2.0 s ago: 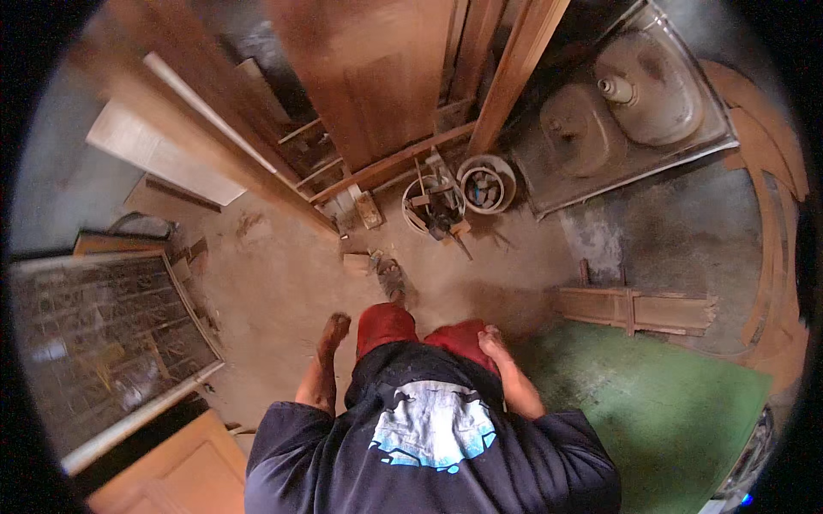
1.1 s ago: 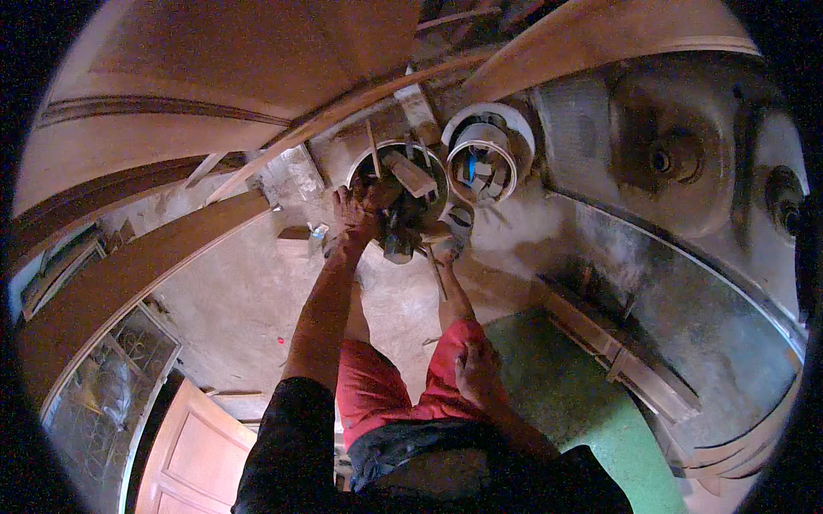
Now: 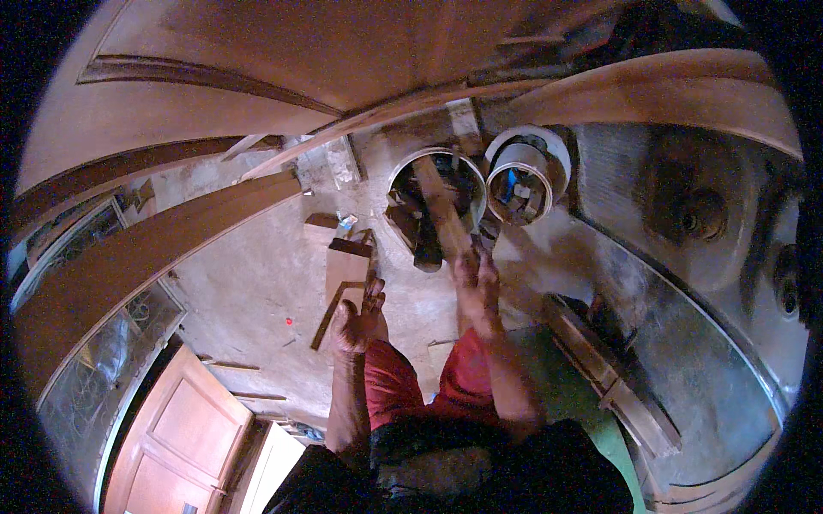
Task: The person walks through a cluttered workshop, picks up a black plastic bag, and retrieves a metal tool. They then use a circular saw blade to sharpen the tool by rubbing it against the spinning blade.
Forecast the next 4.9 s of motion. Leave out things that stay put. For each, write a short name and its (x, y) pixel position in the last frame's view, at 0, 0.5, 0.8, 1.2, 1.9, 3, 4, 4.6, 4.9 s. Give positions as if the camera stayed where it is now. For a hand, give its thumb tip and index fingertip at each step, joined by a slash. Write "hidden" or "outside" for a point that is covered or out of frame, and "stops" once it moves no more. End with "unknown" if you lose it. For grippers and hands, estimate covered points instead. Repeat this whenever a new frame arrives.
black plastic bag: hidden hidden hidden hidden (451, 178) (433, 176) (445, 186) (508, 261) (508, 279)
wooden marking gauge with thick block: (347, 275) (358, 285) (348, 298) (369, 307) (367, 313) (376, 288) (373, 284) (384, 285) (422, 248)
long wooden plane: (441, 209) (357, 300) (349, 311) (362, 317) (359, 318) (369, 302) (368, 301) (345, 267) (394, 242)
left hand: (339, 305)/(358, 280) (341, 310)/(352, 289) (337, 319)/(346, 307) (357, 327)/(366, 312) (355, 331)/(360, 317) (364, 304)/(368, 294) (362, 299)/(362, 289) (381, 303)/(369, 284) (418, 261)/(406, 245)
right hand: (460, 260)/(474, 247) (385, 372)/(391, 334) (429, 220)/(428, 205) (435, 191)/(438, 188) (451, 182)/(454, 172) (452, 186)/(454, 173) (474, 204)/(483, 200) (537, 289)/(546, 275) (537, 308)/(545, 294)

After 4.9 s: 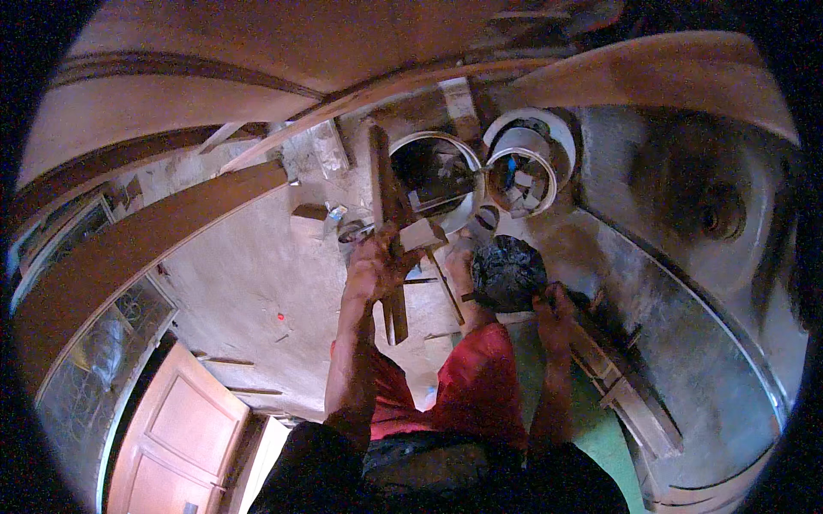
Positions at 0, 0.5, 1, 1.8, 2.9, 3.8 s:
black plastic bag: (508, 272) (517, 271) (511, 271) (386, 326) (360, 301) (324, 309)
wooden marking gauge with thick block: (417, 239) (444, 203) (459, 157) (459, 157) (459, 157) hidden
long wooden plane: (387, 231) (402, 217) (408, 183) (399, 215) stops
brown wooden marking gauge: hidden hidden hidden hidden (484, 291) (473, 208)
left hand: (413, 253)/(400, 235) (436, 201)/(429, 197) (420, 147)/(418, 143) (369, 324)/(381, 304) (338, 313)/(338, 293) (303, 324)/(309, 309)
right hand: (539, 303)/(547, 289) (539, 308)/(553, 293) (529, 311)/(543, 297) (416, 349)/(418, 338) (498, 291)/(508, 288) (402, 223)/(401, 213)

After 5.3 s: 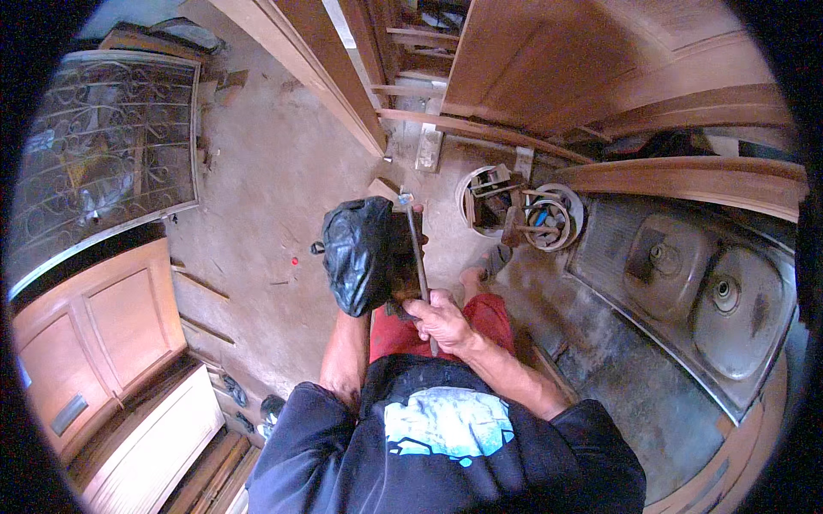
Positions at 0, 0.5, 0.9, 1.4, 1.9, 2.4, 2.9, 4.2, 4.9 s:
black plastic bag: (356, 253) (298, 245) (325, 239) (362, 242) (412, 233) (401, 229) (361, 266) (335, 320) (272, 400)
small dark hand plane: (404, 261) (364, 251) (377, 255) (385, 268) (428, 270) (449, 277) (486, 222) hidden hidden
flat metal file: (420, 270) (433, 291) (454, 313) (459, 314) (463, 300) (486, 282) (483, 245) hidden hidden
left hand: (337, 230)/(389, 201) (332, 216)/(389, 194) (360, 225)/(405, 214) (392, 235)/(424, 231) (423, 245)/(438, 235) (391, 233)/(414, 217) (342, 272)/(361, 260) (320, 327)/(321, 292) (270, 403)/(251, 402)
right hand: (405, 303)/(404, 314) (479, 312)/(464, 296) (496, 323)/(481, 309) (485, 315)/(486, 311) (463, 311)/(472, 277) (475, 285)/(473, 272) (505, 211)/(487, 220) (342, 306)/(334, 286) (261, 395)/(264, 392)

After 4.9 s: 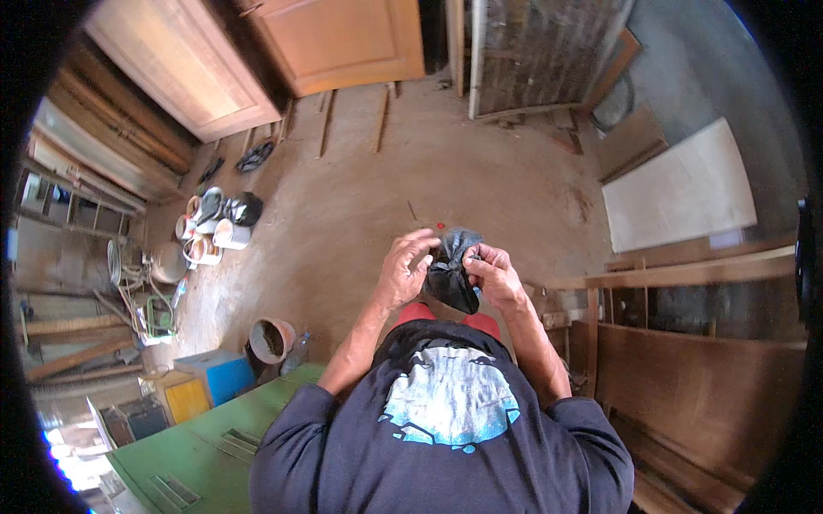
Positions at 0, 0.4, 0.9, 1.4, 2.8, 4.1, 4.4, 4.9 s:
black plastic bag: (453, 270) (390, 214) (320, 150) (237, 192) (129, 285) (108, 373) (109, 390) (116, 413)
left hand: (429, 261)/(433, 240) (382, 211)/(382, 189) (317, 164)/(312, 149) (229, 195)/(222, 185) (123, 290)/(123, 291) (107, 379)/(104, 379) (108, 395)/(107, 396) (115, 417)/(114, 418)
right hand: (466, 260)/(469, 263) (395, 184)/(396, 187) (315, 134)/(313, 133) (226, 180)/(229, 178) (122, 287)/(123, 286) (106, 375)/(108, 374) (108, 390)/(110, 390) (116, 415)/(118, 414)

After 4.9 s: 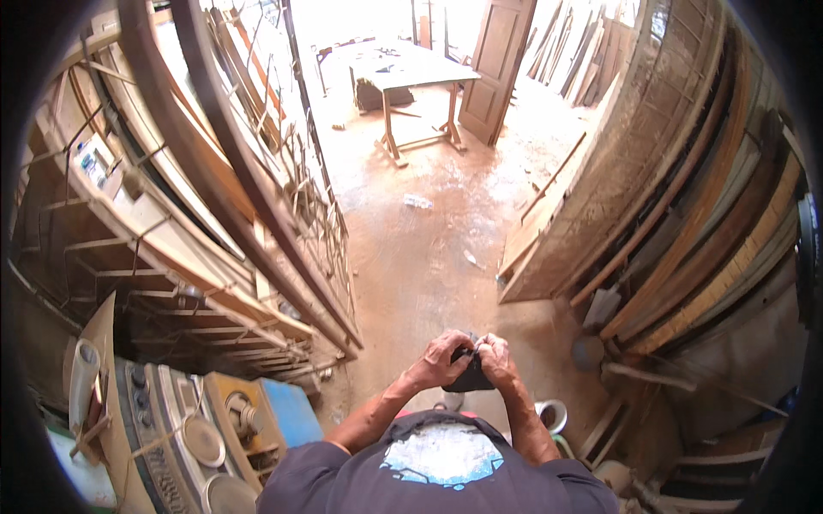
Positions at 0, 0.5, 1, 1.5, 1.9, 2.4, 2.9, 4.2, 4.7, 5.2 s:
black plastic bag: (468, 370) (467, 268) (468, 193) (473, 143) (502, 115) (524, 110) (545, 102) (587, 93) (614, 95) (627, 104)
left hand: (465, 358)/(468, 351) (459, 251)/(461, 246) (469, 180)/(470, 174) (469, 137)/(469, 136) (499, 110)/(502, 106) (523, 108)/(525, 105) (543, 98)/(545, 101) (589, 91)/(590, 91) (613, 95)/(617, 96) (628, 103)/(629, 104)
right hand: (481, 347)/(476, 352) (470, 244)/(467, 247) (475, 182)/(473, 186) (476, 138)/(476, 142) (507, 113)/(504, 115) (528, 107)/(528, 108) (547, 97)/(549, 100) (592, 92)/(590, 94) (621, 95)/(620, 97) (634, 105)/(635, 107)

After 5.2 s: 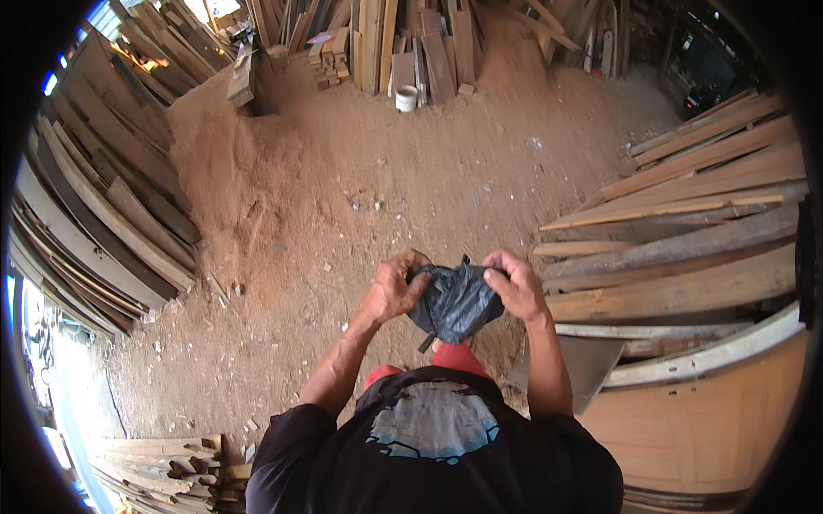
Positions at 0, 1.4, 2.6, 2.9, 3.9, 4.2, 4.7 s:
black plastic bag: (454, 301) (430, 114) (425, 134) (424, 154) (420, 162) (417, 161) (412, 145)
left hand: (430, 278)/(430, 269) (417, 101)/(424, 89) (417, 103)/(421, 96) (420, 108)/(423, 105) (411, 161)/(399, 161) (397, 164)/(396, 160) (400, 142)/(393, 138)
right hand: (484, 274)/(484, 268) (457, 141)/(455, 145) (413, 168)/(404, 162) (406, 194)/(397, 183) (405, 180)/(411, 184) (405, 177)/(410, 180) (412, 157)/(411, 158)

